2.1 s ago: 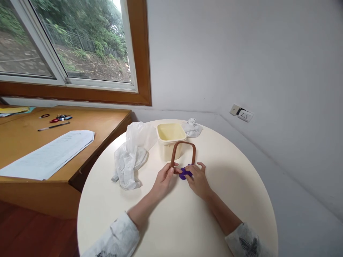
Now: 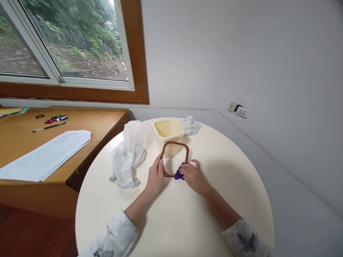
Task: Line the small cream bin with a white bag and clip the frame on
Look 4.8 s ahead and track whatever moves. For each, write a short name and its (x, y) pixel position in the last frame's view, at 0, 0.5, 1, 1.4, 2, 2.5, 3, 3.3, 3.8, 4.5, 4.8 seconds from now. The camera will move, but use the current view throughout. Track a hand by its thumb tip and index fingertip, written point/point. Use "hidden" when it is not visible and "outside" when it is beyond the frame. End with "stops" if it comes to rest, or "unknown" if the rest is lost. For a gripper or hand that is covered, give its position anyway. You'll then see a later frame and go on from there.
brown square bin frame: (175, 159) (175, 167) (176, 168) (176, 171) (180, 175) (180, 176) (181, 176) (182, 176) (183, 175) (212, 157) (213, 160)
purple cloth: (180, 172) (187, 165) (188, 166) (191, 169) (207, 158) (208, 159) (213, 160) stops
left hand: (163, 160)/(164, 151) (163, 159)/(167, 157) (162, 159)/(167, 159) (165, 160)/(168, 160) (168, 161)/(171, 162) (169, 162)/(172, 162) (170, 162)/(172, 162) (171, 162)/(173, 162) (171, 162)/(174, 162) stops
right hand: (185, 172)/(180, 175) (193, 166)/(187, 170) (194, 166)/(189, 170) (197, 168)/(194, 171) (210, 161)/(208, 156) (213, 153)/(208, 153) (218, 157)/(219, 150) (221, 155)/(224, 148) (192, 164)/(189, 163) (226, 157)/(223, 157) (226, 160)/(225, 161)

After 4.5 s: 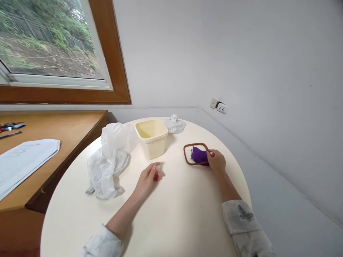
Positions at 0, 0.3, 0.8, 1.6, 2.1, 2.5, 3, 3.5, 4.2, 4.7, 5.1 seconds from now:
brown square bin frame: (197, 154) (199, 156) (201, 156) (207, 156) stops
purple cloth: (199, 155) (199, 155) (199, 155) (204, 154) (205, 156) stops
large loose white plastic bag: (109, 160) (109, 160) (109, 160) (109, 160) (109, 159) (128, 168) (125, 169) (140, 172) (145, 175) (146, 169) (140, 173)
left hand: (158, 165)/(161, 165) (157, 165)/(162, 165) (157, 165)/(161, 165) (147, 163)/(150, 164) (115, 169)/(110, 166) (140, 171)/(144, 167) (139, 169)/(141, 157) (143, 178)/(139, 160) (142, 179)/(143, 174) (141, 179)/(144, 168) (163, 195)/(168, 169)
right hand: (209, 152)/(208, 152) (210, 155)/(209, 156) (211, 156)/(211, 151) (200, 155)/(200, 150) (196, 153)/(194, 151) (163, 174)/(161, 165) (161, 187)/(155, 182) (185, 167)/(180, 160) (171, 177)/(164, 166) (174, 173)/(173, 172) (169, 181)/(166, 179)

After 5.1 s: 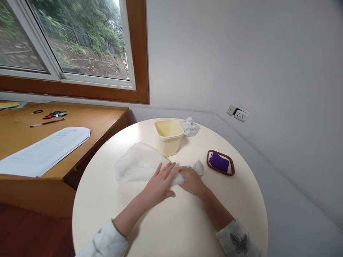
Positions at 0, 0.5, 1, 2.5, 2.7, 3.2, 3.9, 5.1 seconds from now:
large loose white plastic bag: (154, 167) (158, 170) (164, 170) (167, 169) (167, 169) (170, 155) (198, 98) (172, 112)
left hand: (174, 191)/(181, 168) (156, 176)/(160, 173) (165, 177)/(167, 179) (154, 180)/(156, 179) (155, 179)/(156, 179) (139, 161)/(136, 151) (139, 160)/(137, 152) (143, 161)/(144, 158)
right hand: (180, 180)/(177, 177) (187, 172)/(184, 162) (176, 176)/(176, 185) (187, 165)/(190, 171) (187, 164)/(190, 170) (186, 158)/(184, 150) (208, 97)/(209, 93) (171, 121)/(172, 115)

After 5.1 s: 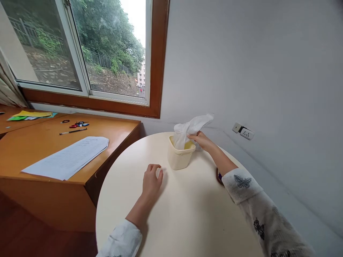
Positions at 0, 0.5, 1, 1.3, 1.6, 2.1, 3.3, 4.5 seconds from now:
large loose white plastic bag: (190, 129) (195, 137) (211, 140) (202, 136) (190, 140) (184, 139) (192, 184) (191, 166)
small cream bin: (181, 153) (181, 156) (193, 173) (197, 168) stops
left hand: (161, 171)/(162, 169) (175, 147)/(175, 143) (181, 154)/(183, 158) (185, 123)/(190, 136) (187, 136)/(184, 138) (185, 141)/(186, 139) (183, 211)/(176, 165) (178, 135)/(179, 141)
right hand: (188, 136)/(187, 131) (191, 145)/(189, 140) (214, 147)/(209, 141) (202, 147)/(196, 143) (196, 150)/(193, 145) (200, 150)/(197, 140) (213, 186)/(219, 158) (220, 153)/(216, 155)

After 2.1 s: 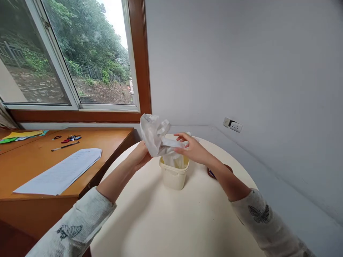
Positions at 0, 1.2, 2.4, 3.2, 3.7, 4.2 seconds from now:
large loose white plastic bag: (162, 140) (175, 180) (176, 164) (172, 177) stops
left hand: (161, 142)/(164, 140) (165, 206)/(157, 165) (160, 137)/(162, 142) (159, 166)/(159, 166) (160, 166)/(153, 146) (175, 185)/(159, 159)
right hand: (176, 147)/(175, 139) (195, 180)/(201, 153) (202, 149)/(200, 151) (192, 164)/(189, 165) (193, 169)/(197, 167) (182, 192)/(180, 195)

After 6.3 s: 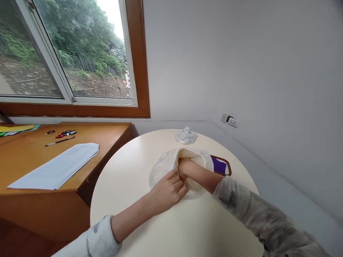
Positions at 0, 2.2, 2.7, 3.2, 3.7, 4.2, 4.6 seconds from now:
small cream bin: (188, 168) (188, 170) (181, 165) (181, 169) (176, 165) (182, 167) (178, 167)
left hand: (183, 187)/(181, 192) (181, 188)/(181, 189) (177, 182)/(175, 188) (174, 186)/(173, 190) (162, 184)/(165, 188) (170, 183)/(174, 186) (167, 183)/(169, 186)

